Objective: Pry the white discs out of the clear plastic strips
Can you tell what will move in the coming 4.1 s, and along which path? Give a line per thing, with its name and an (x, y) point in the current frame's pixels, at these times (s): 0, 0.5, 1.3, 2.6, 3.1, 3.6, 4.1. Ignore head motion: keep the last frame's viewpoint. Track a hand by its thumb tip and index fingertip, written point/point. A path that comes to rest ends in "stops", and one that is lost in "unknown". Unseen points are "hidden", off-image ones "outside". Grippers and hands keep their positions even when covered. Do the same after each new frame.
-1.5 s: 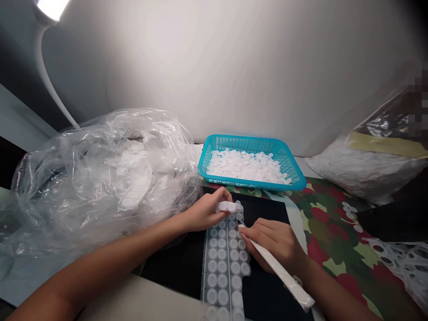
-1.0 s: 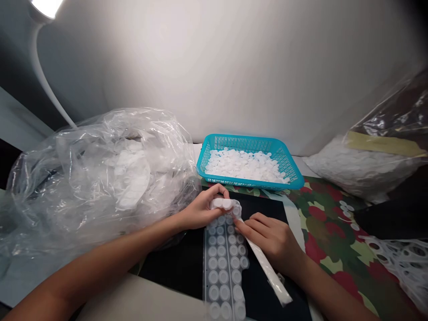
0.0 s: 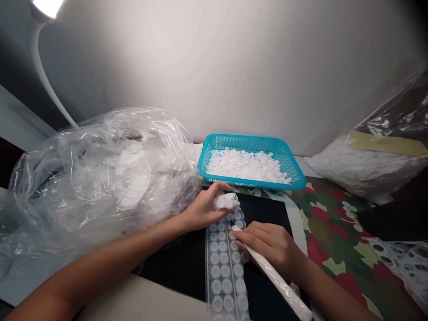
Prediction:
long white wrapped prying tool: (272, 272) (267, 265) (286, 269) (278, 259) (276, 255) (272, 246) (268, 247)
right hand: (241, 243)/(234, 236) (240, 238)/(233, 232) (249, 236)/(241, 232) (246, 231)/(239, 226) (245, 229)/(238, 224) (244, 223)/(237, 216) (241, 223)/(236, 217)

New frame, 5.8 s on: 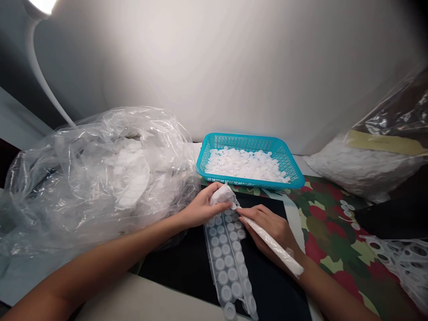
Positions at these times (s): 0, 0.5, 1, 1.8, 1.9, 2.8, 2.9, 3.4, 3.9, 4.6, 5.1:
long white wrapped prying tool: (270, 243) (271, 251) (269, 253) (266, 258) (268, 261) (272, 246) (275, 243) (270, 243) (267, 242) (271, 254) (266, 250)
left hand: (234, 204)/(229, 198) (231, 211)/(231, 194) (225, 210)/(230, 194) (229, 211)/(233, 196) (231, 212)/(233, 196) (224, 203)/(224, 195) (225, 204)/(224, 195) (226, 207)/(223, 198) (226, 208)/(224, 198) (224, 203)/(224, 199) (228, 203)/(224, 201)
right hand: (245, 220)/(236, 213) (242, 233)/(234, 228) (241, 232)/(233, 226) (241, 231)/(231, 228) (242, 231)/(232, 230) (245, 224)/(240, 219) (245, 223)/(241, 217) (243, 230)/(233, 224) (241, 228)/(232, 222) stops

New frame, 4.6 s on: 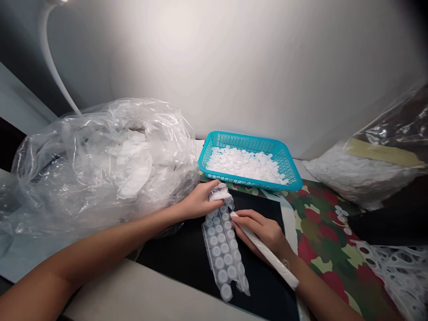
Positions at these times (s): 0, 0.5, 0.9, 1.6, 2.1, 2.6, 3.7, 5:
left hand: (223, 200)/(223, 196) (227, 200)/(223, 198) (227, 200)/(223, 197) (229, 205)/(228, 198) (228, 198)/(226, 193) (224, 204)/(222, 196) (225, 210)/(230, 197) (228, 201)/(221, 196)
right hand: (238, 224)/(232, 222) (238, 222)/(231, 219) (236, 223)/(230, 220) (237, 222)/(230, 218) (239, 222)/(231, 218) (232, 227)/(227, 229) (234, 223)/(226, 222) (239, 222)/(235, 221)

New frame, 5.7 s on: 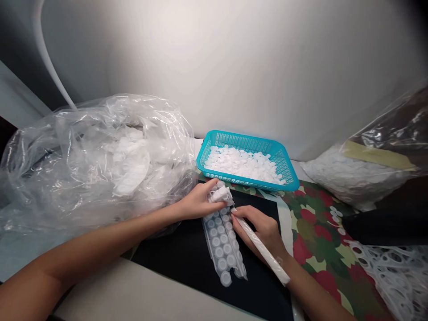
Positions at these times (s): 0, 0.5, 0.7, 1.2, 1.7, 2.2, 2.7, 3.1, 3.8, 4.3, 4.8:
long white wrapped prying tool: (260, 246) (260, 249) (258, 249) (257, 253) (255, 251) (253, 248) (259, 257) (258, 257) (254, 256) (255, 254) (262, 256)
right hand: (237, 219)/(233, 218) (236, 219)/(235, 222) (237, 220)/(234, 221) (233, 224)/(229, 218) (232, 222)/(227, 218) (232, 219)/(228, 216) (233, 226)/(229, 226) (232, 226)/(229, 229) (231, 223)/(226, 224) (231, 223)/(224, 223) (235, 223)/(230, 222)

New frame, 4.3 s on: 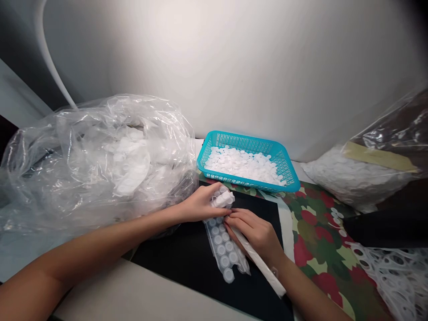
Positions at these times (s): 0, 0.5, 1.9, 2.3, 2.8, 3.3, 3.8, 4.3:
long white wrapped prying tool: (255, 256) (262, 257) (268, 255) (278, 256) (272, 258) (271, 255) (274, 251) (277, 238)
left hand: (230, 211)/(227, 199) (228, 205)/(226, 196) (226, 202)/(223, 194) (228, 215)/(229, 197) (230, 212)/(229, 198) (227, 214)/(230, 200) (225, 212)/(231, 199) (226, 211)/(229, 198)
right hand: (232, 224)/(225, 224) (236, 224)/(230, 223) (238, 222)/(233, 219) (240, 227)/(237, 225) (236, 229)/(232, 229) (238, 227)/(230, 227) (241, 223)/(234, 221) (241, 218)/(240, 220)

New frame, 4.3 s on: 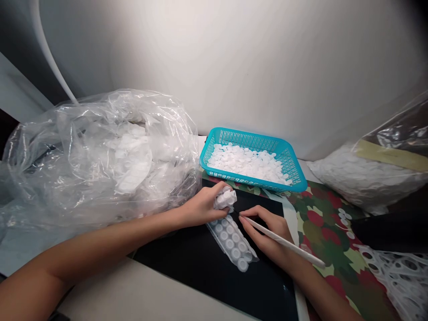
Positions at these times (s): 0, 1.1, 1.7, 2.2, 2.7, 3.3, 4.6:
long white wrapped prying tool: (282, 240) (274, 240) (284, 237) (278, 236) (277, 236) (294, 242) (281, 249)
left hand: (229, 210)/(232, 197) (229, 212)/(234, 200) (227, 209)/(231, 195) (226, 212)/(232, 197) (230, 212)/(234, 197) (225, 208)/(225, 206) (235, 216)/(229, 209)
right hand: (245, 218)/(243, 219) (242, 216)/(239, 218) (243, 218)/(245, 221) (238, 218)/(240, 223) (239, 214)/(242, 220) (248, 215)/(252, 220) (241, 217)/(242, 222)

